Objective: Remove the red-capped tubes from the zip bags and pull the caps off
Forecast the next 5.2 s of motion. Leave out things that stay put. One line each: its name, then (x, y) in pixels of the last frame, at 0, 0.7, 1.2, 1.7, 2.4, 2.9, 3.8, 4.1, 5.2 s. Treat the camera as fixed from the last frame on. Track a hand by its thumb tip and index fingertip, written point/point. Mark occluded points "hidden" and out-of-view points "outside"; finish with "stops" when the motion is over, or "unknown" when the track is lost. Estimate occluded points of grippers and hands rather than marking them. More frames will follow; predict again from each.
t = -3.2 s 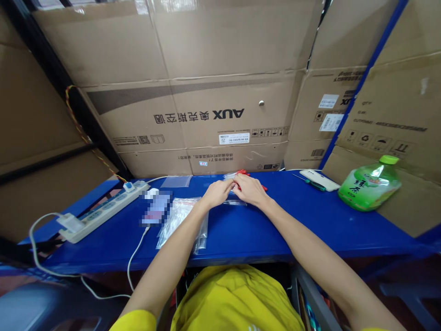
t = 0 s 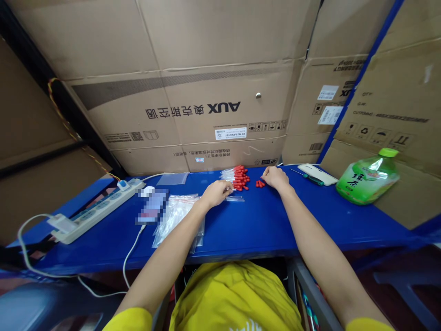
clear tube with red cap: hidden hidden hidden (229, 179) (229, 174) (227, 171) (235, 175) (235, 175) (244, 180)
small red cap: hidden hidden hidden hidden (236, 170) (219, 170) hidden hidden (245, 183)
left hand: (231, 191)/(234, 192) (231, 193)/(234, 195) (229, 187)/(232, 184) (230, 188)/(232, 185) (230, 181)/(234, 178) (231, 171)/(225, 168) (232, 182)/(238, 184) (232, 181)/(237, 185) (246, 186)/(242, 196)
right hand: (263, 178)/(263, 176) (263, 179)/(263, 179) (264, 179)/(263, 179) (261, 180)/(261, 180) (257, 170)/(256, 171) (235, 174)/(234, 179) (235, 171)/(234, 185) (236, 169)/(238, 184) (242, 160)/(249, 178)

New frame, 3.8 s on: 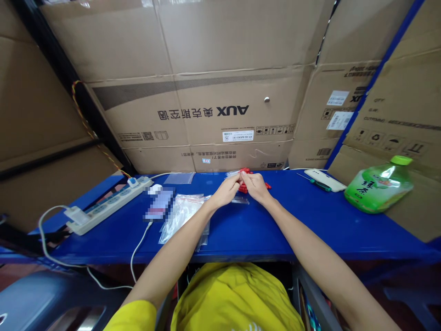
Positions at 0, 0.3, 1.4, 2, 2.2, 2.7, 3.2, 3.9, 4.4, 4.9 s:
clear tube with red cap: (241, 177) (241, 177) (250, 182) (243, 177) stops
left hand: (238, 183)/(244, 186) (238, 183)/(243, 187) (252, 188)/(248, 198) (243, 183)/(248, 183) (241, 184)/(246, 186) (240, 184)/(245, 187) (243, 182)/(246, 185) (241, 182)/(251, 179) (242, 183)/(246, 185) (238, 182)/(242, 185)
right hand: (242, 173)/(240, 187) (243, 171)/(244, 186) (249, 162)/(256, 181) (242, 171)/(244, 185) (243, 172)/(242, 186) (243, 171)/(242, 186) (247, 168)/(251, 182) (241, 174)/(243, 185) (244, 170)/(245, 182) (241, 172)/(243, 183)

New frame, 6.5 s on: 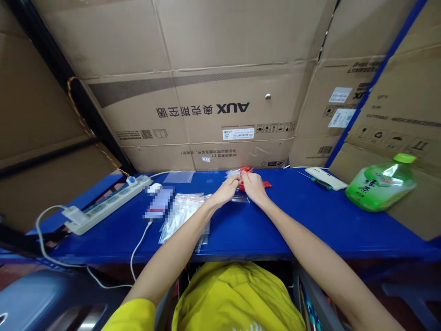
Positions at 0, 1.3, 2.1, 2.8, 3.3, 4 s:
clear tube with red cap: (241, 177) (241, 174) (248, 177) (249, 171) (243, 174) (242, 174)
left hand: (238, 184)/(239, 186) (240, 182)/(239, 184) (251, 181)/(245, 192) (244, 181)/(242, 184) (241, 180)/(244, 184) (239, 181)/(239, 184)
right hand: (243, 171)/(242, 185) (242, 169)/(241, 182) (247, 165)/(255, 177) (249, 164)/(252, 179) (244, 169)/(246, 181) (243, 169)/(244, 184)

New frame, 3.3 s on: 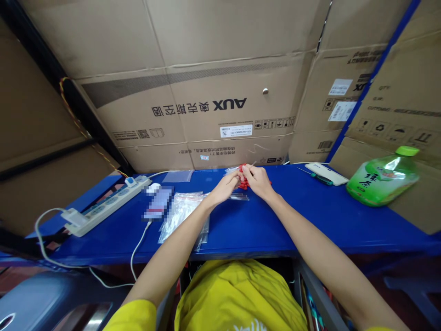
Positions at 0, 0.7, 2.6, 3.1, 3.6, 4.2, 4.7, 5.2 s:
clear tube with red cap: (242, 172) (241, 172) (246, 170) (244, 171) (247, 173) (249, 171) (262, 159) (233, 184)
small red cap: hidden hidden (237, 174) hidden hidden (244, 177) (220, 160) (218, 167)
left hand: (240, 178)/(242, 182) (238, 179)/(238, 182) (240, 178)/(239, 178) (240, 181)/(240, 183) (244, 176)/(244, 182) (246, 177)/(243, 185) (220, 161)/(223, 163) (219, 166)/(221, 167)
right hand: (243, 167)/(244, 179) (241, 167)/(243, 182) (246, 163)/(246, 178) (242, 167)/(241, 182) (247, 162)/(250, 177) (249, 160)/(254, 175) (267, 156)/(258, 161) (235, 187)/(232, 186)

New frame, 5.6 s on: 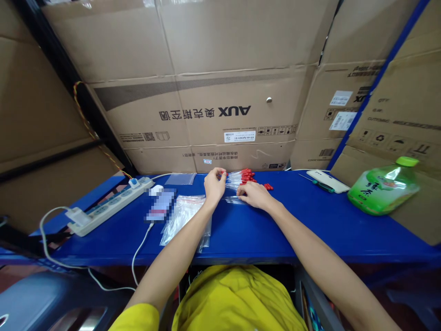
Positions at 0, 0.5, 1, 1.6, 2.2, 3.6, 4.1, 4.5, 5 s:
small red cap: (223, 173) (224, 173) (228, 176) (233, 181) (245, 190) hidden hidden hidden hidden
left hand: (224, 173)/(226, 173) (226, 174)/(227, 172) (228, 176)/(228, 177) (233, 179)/(231, 179) (253, 204)/(250, 192) (248, 211)/(247, 199) (247, 208)/(245, 199) (248, 207)/(244, 199) (240, 180)/(237, 179)
right hand: (240, 197)/(238, 197) (244, 197)/(241, 199) (241, 211)/(237, 202) (241, 192)/(240, 182) (270, 178)/(269, 177) (256, 192)/(256, 192) (263, 183)/(263, 187) (269, 169)/(268, 174) (257, 170)/(256, 172)

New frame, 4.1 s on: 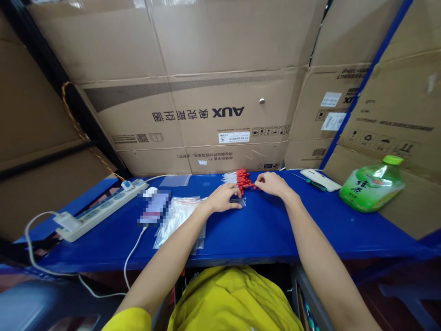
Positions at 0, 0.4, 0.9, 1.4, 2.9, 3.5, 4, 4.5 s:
clear tube with red cap: hidden hidden (232, 176) (233, 170) (244, 179) (243, 180) (239, 177) (239, 179)
left hand: (242, 208)/(240, 199) (243, 207)/(240, 199) (235, 180)/(232, 180) (232, 173)/(232, 172) (242, 183)/(243, 190) (246, 185)/(243, 194) (235, 184)/(239, 186) (235, 185)/(237, 190)
right hand: (258, 184)/(258, 187) (264, 170)/(263, 175) (252, 171)/(250, 173) (239, 174)/(237, 171) (244, 170)/(247, 184) (244, 167)/(250, 182) (240, 172)/(241, 187) (239, 175)/(241, 188)

